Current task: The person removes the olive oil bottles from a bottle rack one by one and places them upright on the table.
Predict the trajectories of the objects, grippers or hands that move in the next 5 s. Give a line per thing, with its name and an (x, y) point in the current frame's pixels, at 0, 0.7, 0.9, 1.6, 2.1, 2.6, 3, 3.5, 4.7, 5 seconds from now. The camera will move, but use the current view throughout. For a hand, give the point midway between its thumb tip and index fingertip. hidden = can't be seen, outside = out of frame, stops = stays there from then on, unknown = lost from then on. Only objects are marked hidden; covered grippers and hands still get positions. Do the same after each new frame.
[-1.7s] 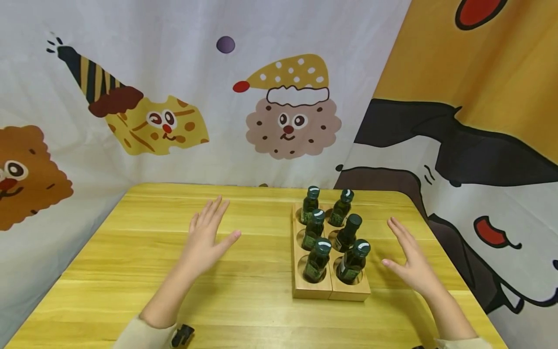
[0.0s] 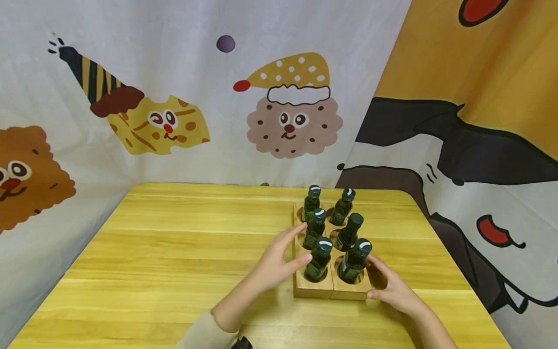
small green olive oil bottle: (319, 261) (319, 261) (319, 261) (319, 261) (319, 258) (319, 251) (310, 244) (290, 224) (276, 194) (276, 192)
left hand: (311, 240) (324, 241) (327, 242) (329, 247) (329, 244) (330, 237) (319, 227) (299, 207) (282, 175) (281, 174)

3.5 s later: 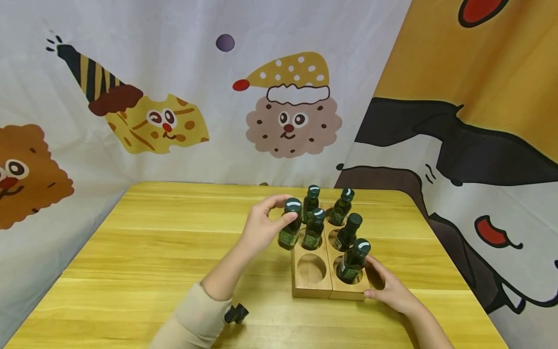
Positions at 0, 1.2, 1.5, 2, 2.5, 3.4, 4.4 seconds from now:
small green olive oil bottle: (289, 224) (275, 194) (275, 192) (275, 196) (275, 202) (274, 208) (274, 209)
left hand: (298, 207) (281, 175) (280, 174) (280, 178) (279, 185) (279, 193) (286, 181)

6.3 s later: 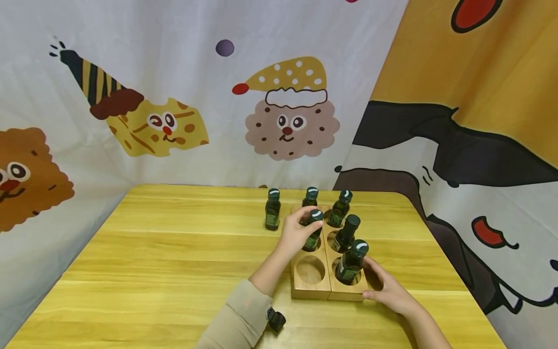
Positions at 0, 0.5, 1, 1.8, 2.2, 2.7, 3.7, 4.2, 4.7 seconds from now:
small green olive oil bottle: (312, 231) (314, 227) (313, 222) (287, 216) (270, 212) (255, 204) (250, 200) (251, 206) (250, 210)
left hand: (323, 216) (324, 210) (325, 205) (297, 198) (277, 192) (261, 184) (254, 181) (254, 188) (254, 192)

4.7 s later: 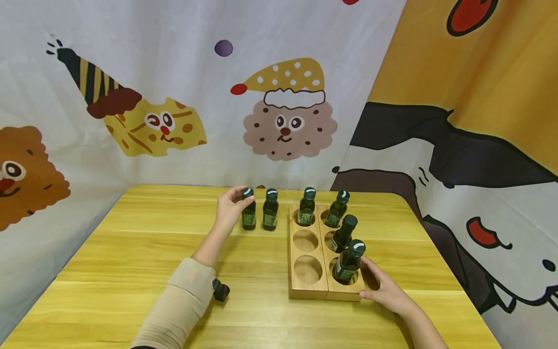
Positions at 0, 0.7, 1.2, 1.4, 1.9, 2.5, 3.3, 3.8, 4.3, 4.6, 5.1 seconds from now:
left hand: (252, 192) (252, 189) (271, 181) (285, 183) (308, 186) (313, 191) (314, 190) (314, 189) (315, 185) (317, 182) (314, 179)

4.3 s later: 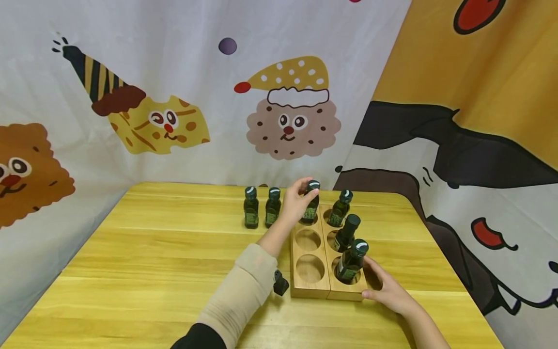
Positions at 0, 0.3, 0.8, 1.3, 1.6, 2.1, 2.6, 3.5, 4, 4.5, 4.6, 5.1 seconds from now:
small green olive oil bottle: (310, 202) (312, 200) (309, 198) (300, 200) (293, 200) (276, 201) (255, 200) (229, 194) (225, 190) (225, 189) (226, 190) (226, 195)
left hand: (318, 184) (320, 181) (317, 178) (308, 178) (300, 179) (282, 179) (258, 179) (229, 172) (225, 167) (225, 167) (225, 168) (225, 175)

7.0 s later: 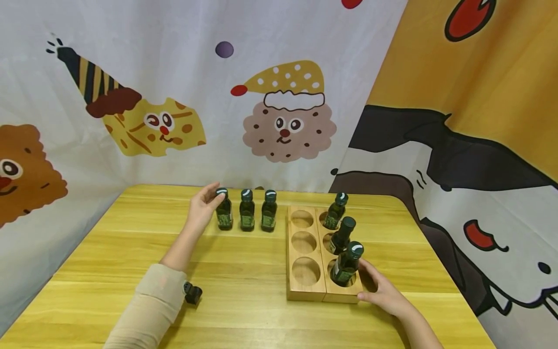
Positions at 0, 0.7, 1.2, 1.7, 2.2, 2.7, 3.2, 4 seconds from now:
left hand: (223, 188) (243, 181) (290, 207) (335, 235) (352, 246) (359, 247) (362, 248) (365, 247)

